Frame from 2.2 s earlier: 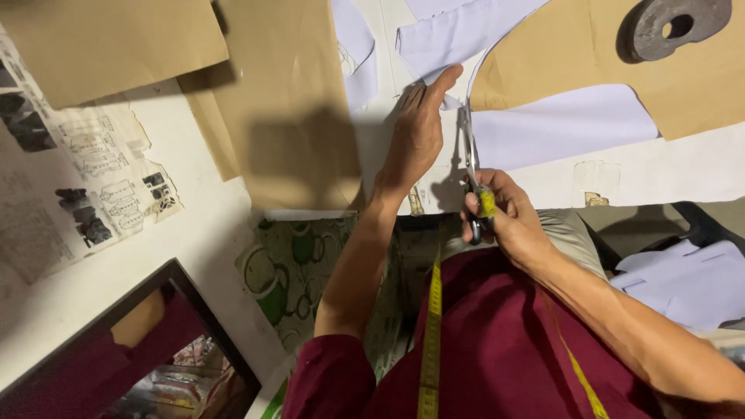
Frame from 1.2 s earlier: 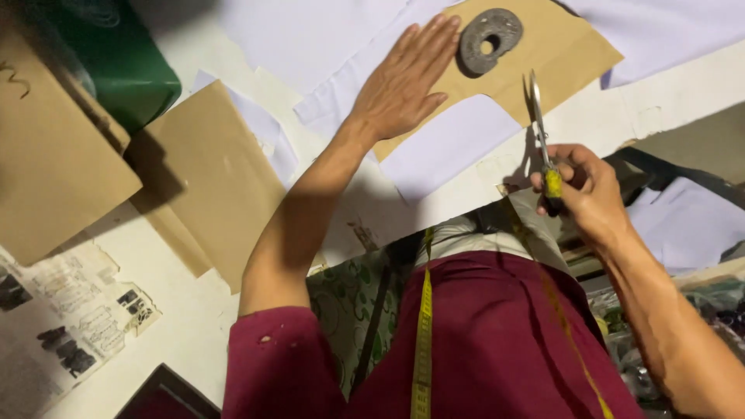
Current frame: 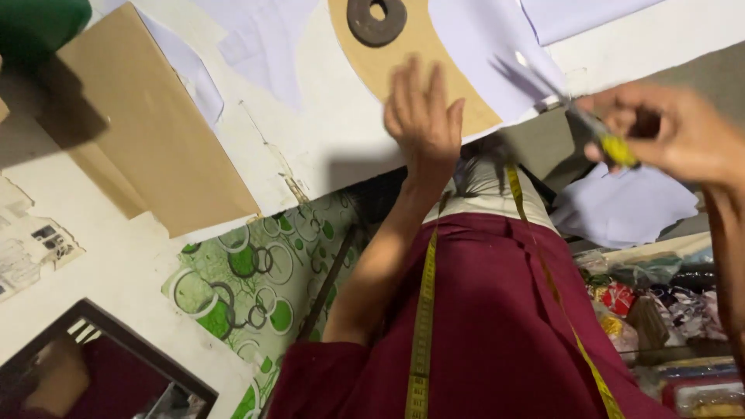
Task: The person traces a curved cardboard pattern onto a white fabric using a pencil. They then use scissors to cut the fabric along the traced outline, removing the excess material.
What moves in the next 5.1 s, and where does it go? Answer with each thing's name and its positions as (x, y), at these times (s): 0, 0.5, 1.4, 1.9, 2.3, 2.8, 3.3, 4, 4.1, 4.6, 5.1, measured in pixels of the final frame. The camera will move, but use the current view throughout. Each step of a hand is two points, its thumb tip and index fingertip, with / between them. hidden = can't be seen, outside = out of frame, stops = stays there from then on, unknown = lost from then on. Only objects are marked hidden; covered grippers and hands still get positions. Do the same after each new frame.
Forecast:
scissors with yellow and black handles: (577, 116) (598, 173) (548, 170) (542, 165) (545, 162) (552, 158) (565, 153) (552, 152) (547, 151) (543, 150) (549, 154)
left hand: (461, 98)/(431, 66) (460, 123)/(462, 92) (456, 123)/(461, 91) (455, 121)/(459, 91) (472, 136)/(470, 107) (483, 141)/(470, 109) (482, 141)/(468, 110) (487, 139)/(468, 107) (487, 139)/(468, 107) (501, 137)/(469, 110) (476, 121)/(474, 123)
right hand: (600, 155)/(579, 111) (608, 212)/(589, 171) (560, 203)/(543, 171) (553, 197)/(540, 160) (557, 195)/(542, 160) (569, 193)/(551, 157) (590, 181)/(563, 145) (572, 183)/(552, 153) (566, 183)/(548, 151) (566, 174)/(543, 160) (577, 174)/(544, 168)

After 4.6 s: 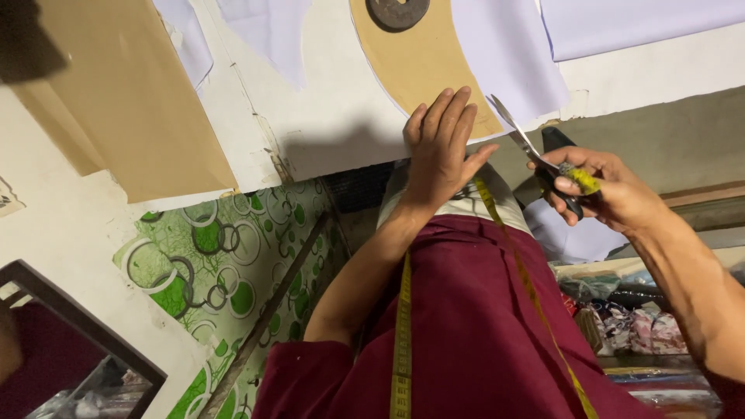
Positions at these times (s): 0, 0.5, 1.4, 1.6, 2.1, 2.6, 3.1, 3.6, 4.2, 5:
scissors with yellow and black handles: (538, 159) (545, 165) (534, 162) (537, 166) (543, 178) (544, 172) (542, 170) (545, 171) (536, 163) (510, 136)
left hand: (499, 141)/(474, 109) (479, 121)/(478, 122) (472, 115)/(470, 117) (477, 118)/(478, 116) (478, 132)/(482, 119) (476, 133)/(482, 120) (475, 136)/(481, 120) (475, 135)/(480, 120) (467, 120)/(475, 131) (472, 119)/(476, 126)
right hand: (557, 186)/(535, 170) (570, 187)/(536, 177) (557, 187)/(531, 173) (561, 193)/(533, 179) (558, 214)/(543, 185) (561, 210)/(545, 177) (563, 207)/(546, 174) (559, 213)/(545, 175) (550, 200)/(536, 170) (520, 176)/(515, 143)

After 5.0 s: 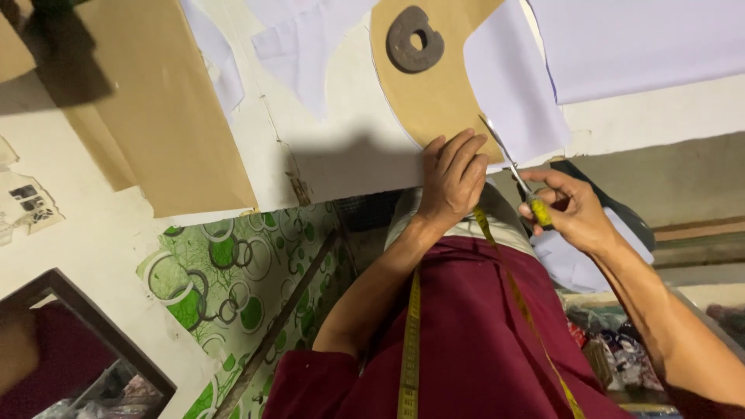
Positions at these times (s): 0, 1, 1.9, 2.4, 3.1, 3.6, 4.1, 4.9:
scissors with yellow and black handles: (514, 172) (496, 149) (486, 133) (475, 123) (469, 116) (468, 143) (461, 149) (458, 144)
curved cardboard pattern: (433, 76) (433, 76) (419, 41) (432, 3) outside (433, 35) (429, 49) (427, 50)
dark metal ring weight: (414, 41) (414, 41) (414, 41) (414, 41) (428, 83) (438, 111) (439, 117) hidden
curved white fabric piece: (512, 87) (512, 87) (435, 117) (409, 74) (423, 52) (435, 119) (437, 136) (436, 135)
white fabric offcut: hidden hidden (510, 76) (510, 76) (510, 76) (521, 112) (529, 112) (529, 109)
left hand: (478, 157)/(482, 164) (467, 159)/(469, 156) (443, 135)/(440, 128) (400, 104)/(399, 92) (426, 20)/(448, 4) (433, 83)/(442, 64) (432, 84)/(443, 59) (441, 86)/(463, 39)
right hand: (523, 210)/(519, 178) (502, 186)/(501, 160) (485, 168)/(487, 146) (470, 159)/(476, 135) (464, 151)/(468, 128) (472, 182)/(472, 153) (450, 183)/(460, 160) (453, 181)/(459, 155)

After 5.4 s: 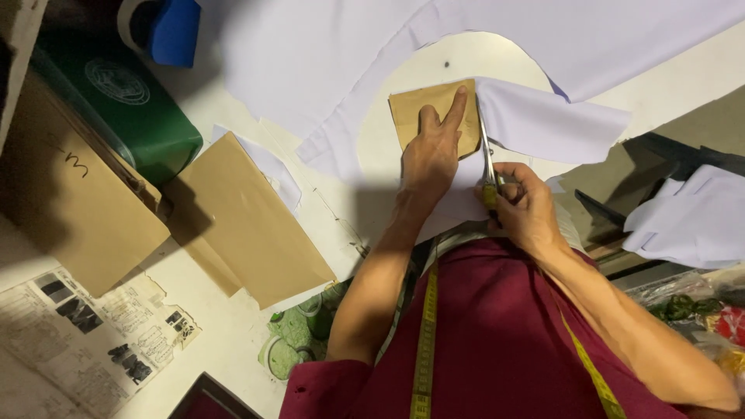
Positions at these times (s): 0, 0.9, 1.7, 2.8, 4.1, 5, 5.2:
scissors with yellow and black handles: (488, 163) (476, 151) (552, 95) stops
curved cardboard pattern: (435, 109) (435, 109) (405, 100) (467, 142) (401, 30) (374, 20) (374, 20)
dark metal ring weight: hidden hidden hidden (436, 148) (352, 168) stops
curved white fabric piece: (461, 193) (461, 193) (436, 181) hidden (443, 151) (429, 142) (428, 151)
white fabric offcut: (549, 123) (549, 123) (523, 122) (569, 147) stops
left hand: (455, 133)/(461, 91) (455, 132)/(460, 90) (429, 116)/(421, 70) (452, 176)/(428, 129) (370, 177)/(330, 156) (370, 181)/(333, 158) (377, 189)/(328, 160)
right hand: (494, 198)/(490, 170) (476, 175)/(483, 150) (567, 132)/(577, 118) (525, 144)/(544, 142) outside (479, 152)/(476, 122) (466, 153)/(468, 135)

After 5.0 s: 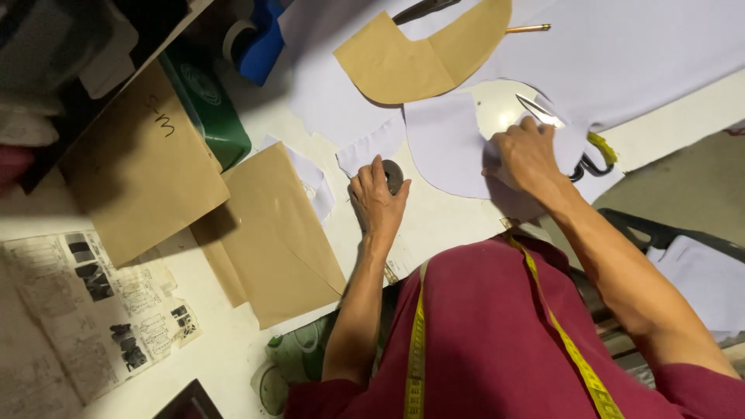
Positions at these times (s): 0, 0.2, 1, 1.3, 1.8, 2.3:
curved white fabric piece: (460, 157) (461, 162) (567, 249) (643, 245) (684, 322) (738, 315)
left hand: (407, 184)/(378, 159) (413, 190)/(375, 158) (494, 209)/(524, 203) (606, 228)/(597, 214) (526, 286)/(512, 275) (585, 288)/(571, 279)
right hand: (499, 174)/(497, 149) (489, 172)/(491, 157) (578, 245)/(561, 232) (651, 290)/(647, 283) (681, 320)/(683, 319) (730, 343)/(729, 347)

